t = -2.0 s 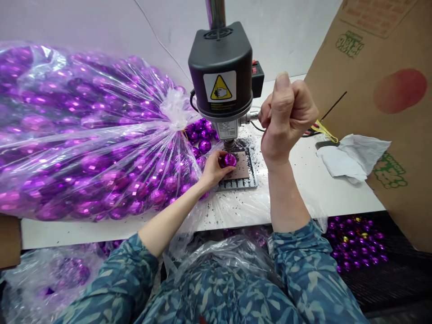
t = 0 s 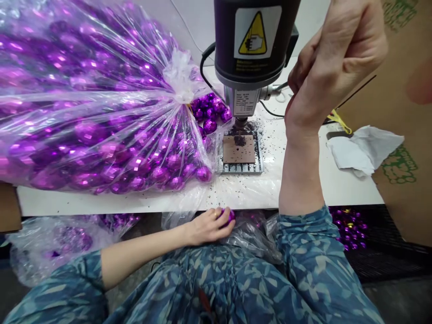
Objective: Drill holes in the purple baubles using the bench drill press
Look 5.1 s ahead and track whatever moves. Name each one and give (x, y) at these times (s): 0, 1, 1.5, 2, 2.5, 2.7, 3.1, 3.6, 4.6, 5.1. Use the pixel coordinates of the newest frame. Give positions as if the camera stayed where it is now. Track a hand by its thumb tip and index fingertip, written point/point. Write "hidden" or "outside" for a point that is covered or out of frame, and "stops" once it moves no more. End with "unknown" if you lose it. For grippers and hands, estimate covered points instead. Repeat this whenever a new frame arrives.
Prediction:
drill press feed lever: (282, 86) (287, 78) (291, 81) (294, 80) (285, 88) (285, 91) (284, 99) (287, 86) (289, 76) (294, 73)
purple bauble: (210, 126) (213, 114) (232, 145) (240, 144) (240, 144) (241, 144) (240, 143) (240, 144) hidden hidden
left hand: (223, 226)/(236, 226) (212, 111)/(214, 105) (236, 149)/(230, 139) (243, 153)/(236, 137) (244, 152)/(238, 138) (244, 152)/(237, 138) (244, 152)/(237, 138) (245, 152)/(237, 138) (218, 161)/(227, 161) (211, 124)/(217, 118)
right hand: outside/(325, 47) outside/(320, 62) outside/(326, 64) unknown

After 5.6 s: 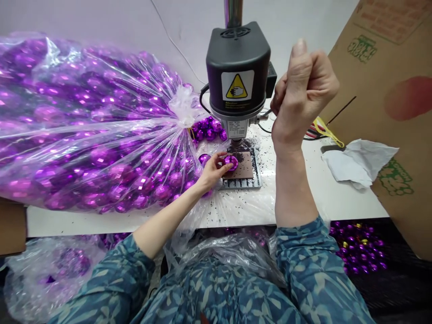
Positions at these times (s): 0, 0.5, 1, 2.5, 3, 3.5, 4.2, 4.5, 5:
drill press feed lever: (268, 112) (270, 113) (270, 113) (264, 119) (266, 124) (266, 116) (261, 119) (264, 117) (266, 116)
purple bauble: (230, 163) (226, 164) (228, 160) (237, 160) (236, 161) (233, 183) hidden hidden hidden
purple bauble: (205, 160) (205, 160) (205, 160) (205, 160) (205, 160) (205, 160) (205, 160) (207, 161) (221, 157)
left hand: (232, 163)/(228, 155) (229, 167)/(233, 156) (231, 159)/(228, 151) (242, 165)/(234, 156) (242, 165)/(234, 156) (240, 190)/(233, 178) unknown
right hand: (310, 38)/(296, 87) (306, 47)/(296, 92) (311, 51)/(295, 96) (295, 108)/(288, 139) (281, 136)/(284, 153) (300, 57)/(294, 100) (297, 73)/(293, 109) (300, 74)/(290, 110) (303, 75)/(289, 114)

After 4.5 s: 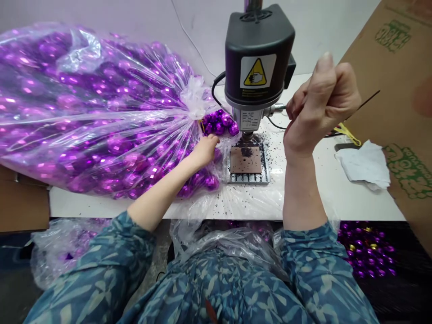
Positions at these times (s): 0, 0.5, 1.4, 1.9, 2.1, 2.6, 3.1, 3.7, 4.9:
purple bauble: (216, 155) (231, 150) (240, 155) (245, 154) (247, 156) (247, 156) (247, 156) (240, 163) hidden
left hand: (211, 151)/(221, 146) (230, 141)/(227, 139) (243, 155)/(232, 150) (248, 159)/(241, 149) (250, 163)/(244, 151) (250, 163)/(244, 151) (251, 162)/(244, 151) (246, 172)/(240, 161) (225, 133)/(223, 124)
right hand: (329, 59)/(310, 101) (333, 59)/(310, 105) (346, 67)/(310, 108) (354, 68)/(315, 108) (347, 70)/(313, 112) (317, 100)/(303, 134) (302, 124)/(298, 146) (338, 17)/(318, 77) (335, 31)/(312, 87)

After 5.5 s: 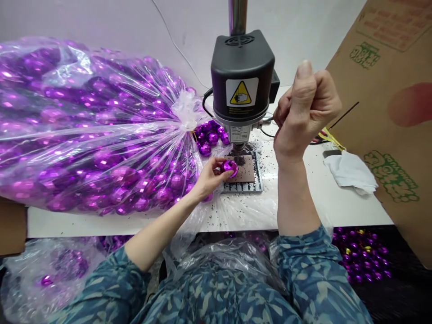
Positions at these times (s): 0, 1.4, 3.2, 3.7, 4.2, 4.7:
purple bauble: (230, 168) (239, 164) (222, 243) hidden hidden hidden
purple bauble: (205, 148) (205, 148) (205, 148) (205, 148) (217, 159) (229, 168)
left hand: (231, 170)/(226, 161) (242, 170)/(235, 160) (221, 247)/(225, 240) (223, 245)/(231, 241) (210, 152)/(215, 147) (233, 171)/(230, 160)
right hand: (311, 65)/(293, 105) (300, 110)/(289, 144) (307, 24)/(302, 77) (299, 35)/(301, 78) (320, 44)/(299, 83) (315, 38)/(302, 85)

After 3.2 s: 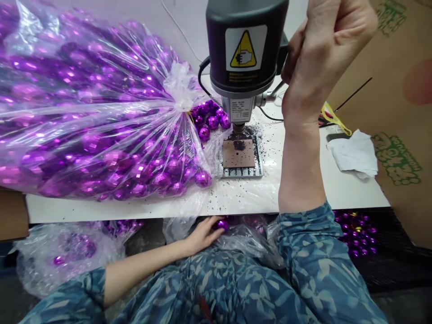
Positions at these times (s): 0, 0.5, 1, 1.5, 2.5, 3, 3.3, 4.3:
drill press feed lever: (278, 88) (277, 86) (279, 85) (281, 84) (280, 86) (273, 95) (274, 99) (275, 93)
purple bauble: (204, 133) (204, 133) (217, 143) (229, 152) (239, 148) (239, 148) (239, 148) (234, 159)
left hand: (222, 229)/(225, 222) (224, 227)/(231, 223) (209, 136)/(214, 131) (233, 155)/(230, 144) (243, 154)/(236, 142) (244, 155)/(235, 143) (244, 155)/(235, 143) (241, 167)/(234, 155)
right hand: outside/(322, 29) outside/(320, 31) outside/(318, 38) outside/(320, 41) outside/(315, 54) (320, 66)/(302, 116) (310, 91)/(294, 120) (324, 10)/(306, 66)

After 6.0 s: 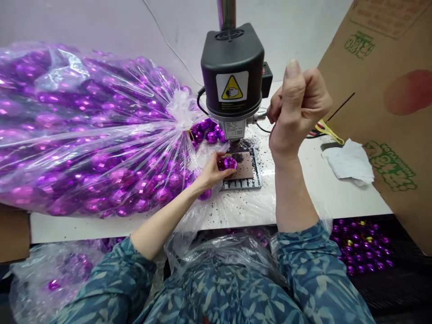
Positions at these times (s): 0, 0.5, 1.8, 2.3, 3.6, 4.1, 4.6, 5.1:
drill press feed lever: (266, 114) (269, 116) (264, 123) (263, 114) stops
purple bauble: hidden hidden hidden hidden hidden (207, 153) (202, 147) (226, 169)
left hand: (235, 170)/(228, 156) (236, 166)/(229, 155) (242, 168)/(234, 156) (237, 169)/(227, 160) (194, 177)/(209, 161) (204, 167)/(207, 161) (207, 153)/(208, 143) (229, 166)/(223, 161)
right hand: (306, 63)/(289, 104) (307, 65)/(291, 106) (281, 129)/(279, 150) (286, 54)/(289, 96) (296, 57)/(289, 97) (295, 58)/(286, 101) (297, 53)/(290, 102) (295, 62)/(287, 102)

